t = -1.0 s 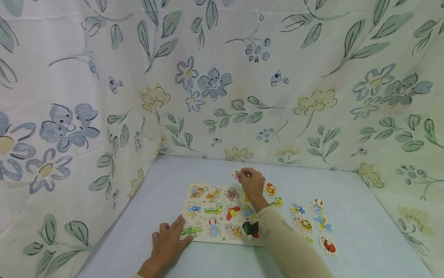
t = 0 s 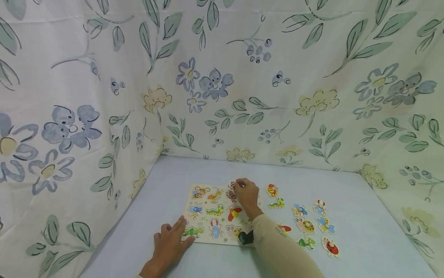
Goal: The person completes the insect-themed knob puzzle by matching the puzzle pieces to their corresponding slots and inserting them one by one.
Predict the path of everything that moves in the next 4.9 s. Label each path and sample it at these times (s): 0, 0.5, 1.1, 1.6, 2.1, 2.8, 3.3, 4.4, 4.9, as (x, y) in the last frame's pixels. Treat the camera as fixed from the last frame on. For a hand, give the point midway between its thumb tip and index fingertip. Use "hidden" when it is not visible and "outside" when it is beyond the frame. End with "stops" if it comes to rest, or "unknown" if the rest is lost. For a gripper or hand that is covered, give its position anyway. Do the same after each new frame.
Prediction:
spider puzzle piece: (234, 186) (231, 193) stops
right hand: (234, 183) (233, 189) (232, 192) (233, 192) (248, 172) (281, 160) (278, 172) (273, 189) (276, 179)

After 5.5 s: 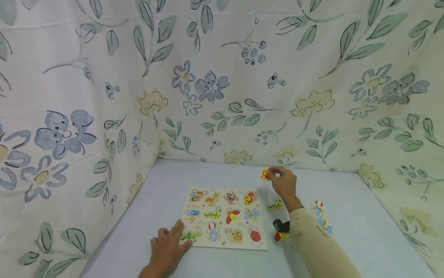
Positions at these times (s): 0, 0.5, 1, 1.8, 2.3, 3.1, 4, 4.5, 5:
yellow and red bee puzzle piece: (266, 175) (257, 178) (252, 183) (249, 192) (248, 197) stops
right hand: (269, 172) (260, 174) (254, 180) (250, 189) (249, 194) (248, 198) (256, 181) (275, 180) (312, 183)

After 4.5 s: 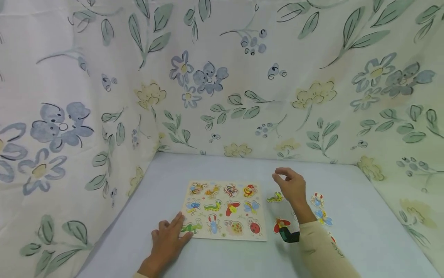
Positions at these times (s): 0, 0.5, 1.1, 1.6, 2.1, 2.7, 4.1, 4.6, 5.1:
blue fly puzzle piece: (298, 205) (298, 205) (298, 205) (298, 205) (297, 204) (295, 203) (281, 196) (272, 195) (261, 194)
right hand: (275, 173) (312, 177) (306, 192) (302, 198) (299, 202) (298, 201) (282, 196) (273, 195) (262, 193)

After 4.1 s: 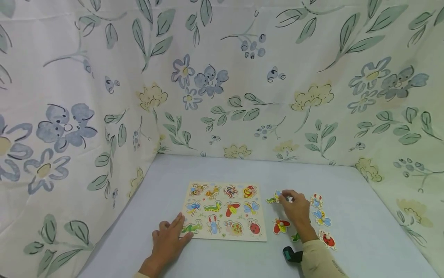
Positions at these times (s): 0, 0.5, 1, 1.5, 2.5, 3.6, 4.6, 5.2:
blue fly puzzle piece: (280, 196) (272, 195) (261, 194) (251, 192) (231, 195) (208, 198) (193, 201) (191, 204)
right hand: (282, 196) (272, 195) (262, 194) (250, 193) (226, 196) (205, 199) (189, 204) (188, 207)

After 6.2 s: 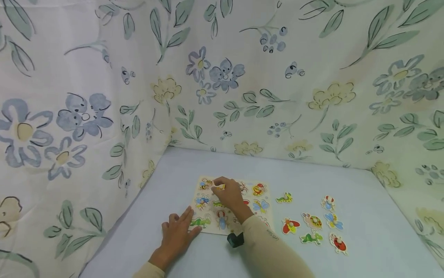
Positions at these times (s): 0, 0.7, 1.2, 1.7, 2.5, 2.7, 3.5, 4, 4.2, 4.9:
green caterpillar puzzle piece: (284, 198) (284, 198) (284, 198) (283, 199) (282, 198) (280, 195) (261, 191) (245, 190) (241, 192) (223, 196)
right hand: (213, 186) (264, 178) (283, 186) (287, 195) (285, 195) (283, 194) (262, 190) (249, 189) (244, 190) (224, 194)

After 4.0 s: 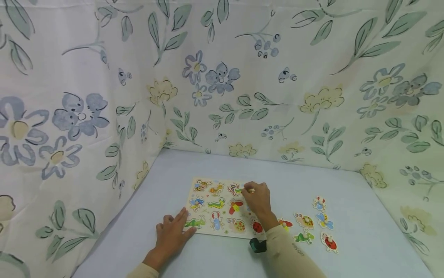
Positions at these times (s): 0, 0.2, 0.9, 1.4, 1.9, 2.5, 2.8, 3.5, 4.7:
green caterpillar puzzle piece: (239, 191) (236, 192) (217, 196) (213, 200) (212, 204) (213, 204) (212, 204) (214, 204) (218, 203)
right hand: (243, 190) (238, 190) (219, 195) (215, 199) (215, 202) (214, 203) (215, 203) (215, 203) (247, 193)

